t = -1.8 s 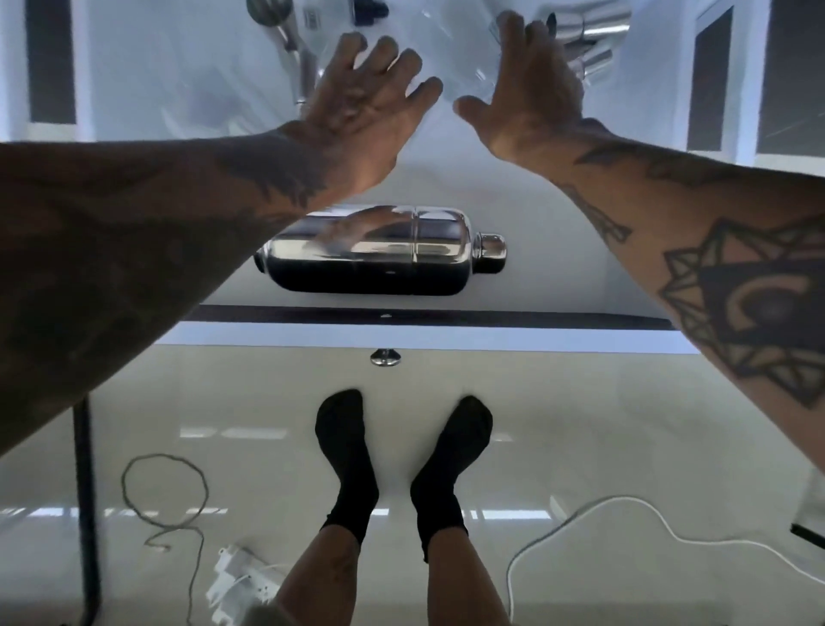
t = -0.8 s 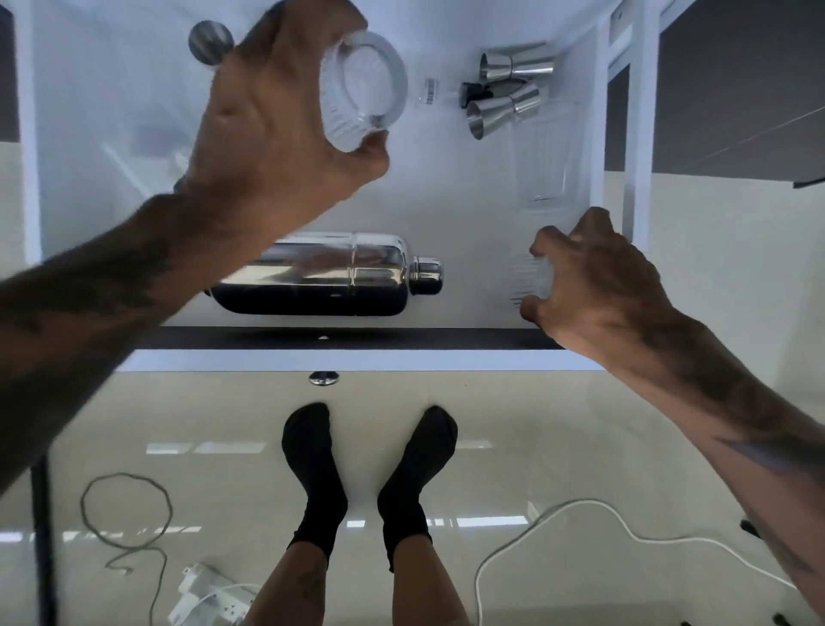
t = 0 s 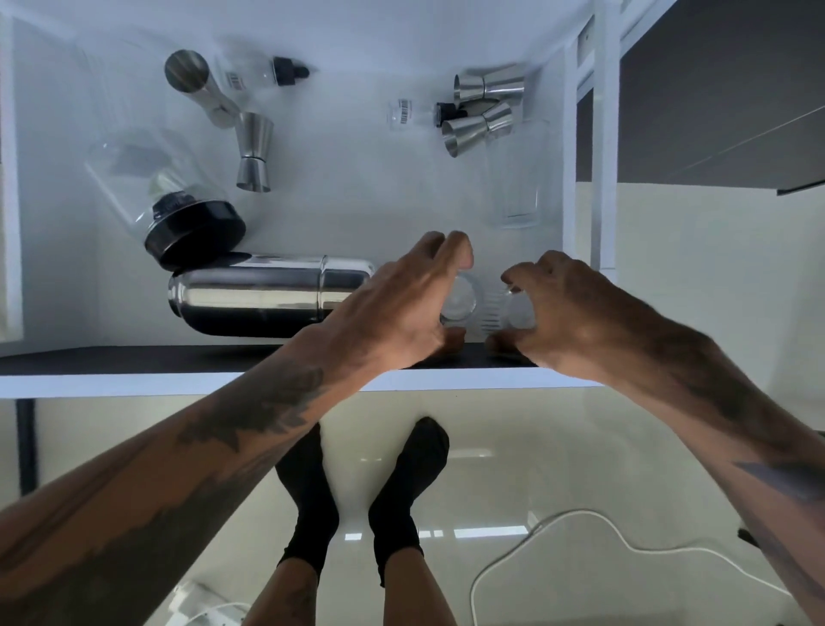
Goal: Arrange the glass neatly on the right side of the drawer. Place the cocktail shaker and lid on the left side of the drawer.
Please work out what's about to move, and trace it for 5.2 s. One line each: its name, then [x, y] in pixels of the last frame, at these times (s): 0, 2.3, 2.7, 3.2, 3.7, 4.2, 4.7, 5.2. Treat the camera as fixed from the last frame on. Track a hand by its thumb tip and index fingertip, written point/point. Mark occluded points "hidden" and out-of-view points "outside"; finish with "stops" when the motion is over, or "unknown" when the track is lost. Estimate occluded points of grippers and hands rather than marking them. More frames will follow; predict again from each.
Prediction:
ribbed clear glass: [455, 299] [444, 318] stops
ribbed clear glass: [518, 174] [505, 245] [521, 244] stops
ribbed clear glass: [125, 80] [333, 174] [447, 231] [435, 236] stops
clear jar with black lid: [168, 204] [168, 204] [168, 204] [168, 204] [99, 214] [39, 263] [10, 262] [28, 254]
left hand: [462, 335]/[460, 271] [329, 216]/[305, 104] [431, 269]/[473, 196] [318, 151]/[309, 103] [186, 208]/[141, 149] [150, 278]/[140, 203] [121, 273]/[62, 193] [117, 256]/[71, 195]
right hand: [487, 331]/[500, 270] [479, 263]/[498, 199] [503, 272]/[516, 214] [501, 244]/[524, 182] [325, 299]/[310, 259] [350, 334]/[323, 271] [364, 327]/[325, 274] [131, 324]/[94, 216]

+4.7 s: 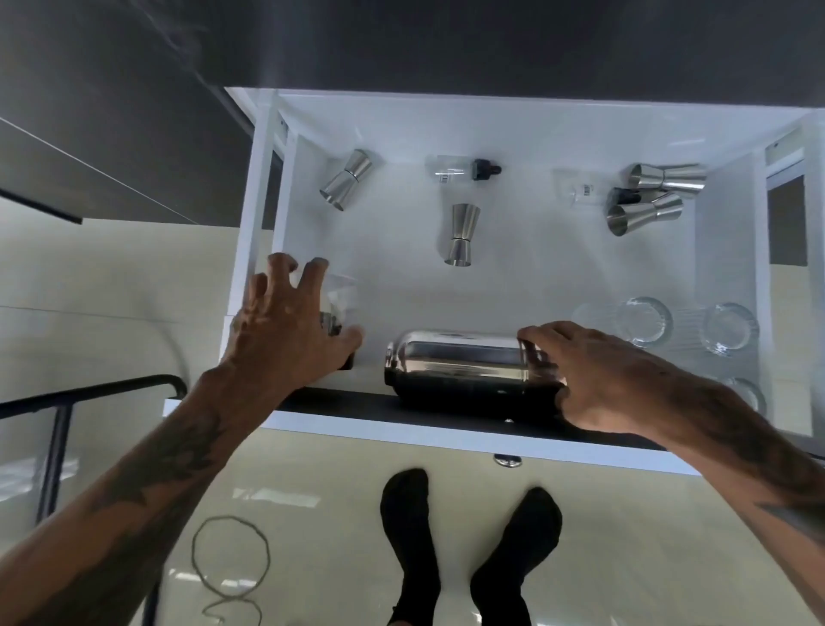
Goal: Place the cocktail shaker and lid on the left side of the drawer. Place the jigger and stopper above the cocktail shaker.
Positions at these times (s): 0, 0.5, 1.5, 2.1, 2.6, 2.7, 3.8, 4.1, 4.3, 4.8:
steel cocktail shaker: [474, 369] [501, 362] [468, 376] [471, 367] [477, 375] stops
clear jar with black lid: [329, 323] [331, 316] [299, 306] [322, 349] stops
steel jigger: [347, 179] [347, 179] [347, 179] [347, 179] [350, 164] [351, 160] [472, 320] [453, 313] stops
steel jigger: [462, 235] [462, 235] [462, 235] [462, 235] [462, 235] [461, 228] [517, 322] [492, 318] stops
steel jigger: [644, 213] [644, 213] [644, 213] [644, 213] [644, 213] [644, 213] [644, 213] [645, 214] [639, 233] [625, 233]
steel jigger: [668, 178] [668, 178] [668, 178] [668, 178] [668, 178] [668, 178] [668, 178] [668, 178] [668, 178] [654, 191]
left hand: [360, 330]/[325, 264] [358, 316]/[320, 264] [308, 286]/[335, 253] [379, 334]/[408, 289] [393, 193]/[373, 168] [368, 179]/[339, 148] [477, 335]/[492, 288] [512, 255]/[520, 234] [605, 230]/[593, 204] [615, 244]/[620, 221]
right hand: [565, 397]/[520, 343] [371, 375]/[360, 285] [387, 342]/[409, 298] [486, 390]/[481, 323] [468, 245]/[488, 227] [448, 217]/[480, 191] [535, 333]/[521, 284] [682, 213]/[669, 190] [664, 231]/[647, 214] [664, 193]/[664, 173]

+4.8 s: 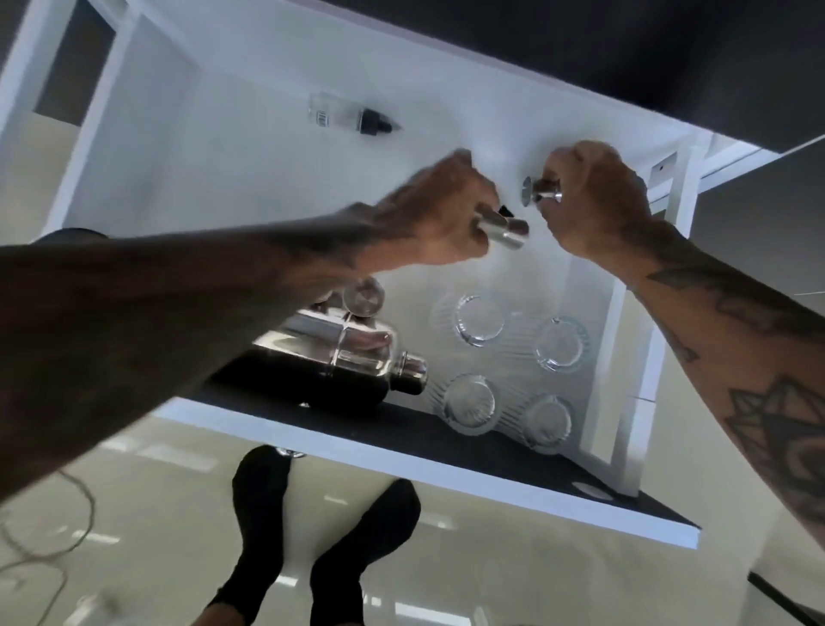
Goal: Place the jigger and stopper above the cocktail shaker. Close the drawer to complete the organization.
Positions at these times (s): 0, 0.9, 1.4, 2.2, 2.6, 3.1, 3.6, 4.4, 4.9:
white drawer with dark front: [342, 252] [342, 252] [342, 252] [342, 252] [342, 252] [342, 252] [342, 252] [311, 288] [328, 172]
steel jigger: [500, 227] [240, 262] stops
steel jigger: [544, 191] [293, 239] [361, 296] stops
small clear bottle with black stopper: [352, 117] [352, 117] [352, 117] [310, 118] [296, 221] [301, 245] stops
small clear bottle with black stopper: [486, 183] [486, 183] [486, 183] [350, 203] [357, 247] [352, 261] [344, 265] stops
left hand: [480, 234]/[494, 210] [249, 272]/[261, 262] [242, 217]/[251, 179] [312, 153]/[317, 122] [294, 249]/[329, 221] [280, 224]/[330, 224] [210, 210]/[235, 187] [162, 511]/[152, 400] [222, 332]/[213, 216]
right hand: [549, 194]/[555, 172] [273, 254]/[261, 218] [310, 203]/[333, 177] [350, 230]/[347, 199] [370, 267]/[337, 241] [387, 254]/[342, 248] [437, 238]/[443, 225] [372, 531]/[452, 449] [417, 357]/[497, 272]

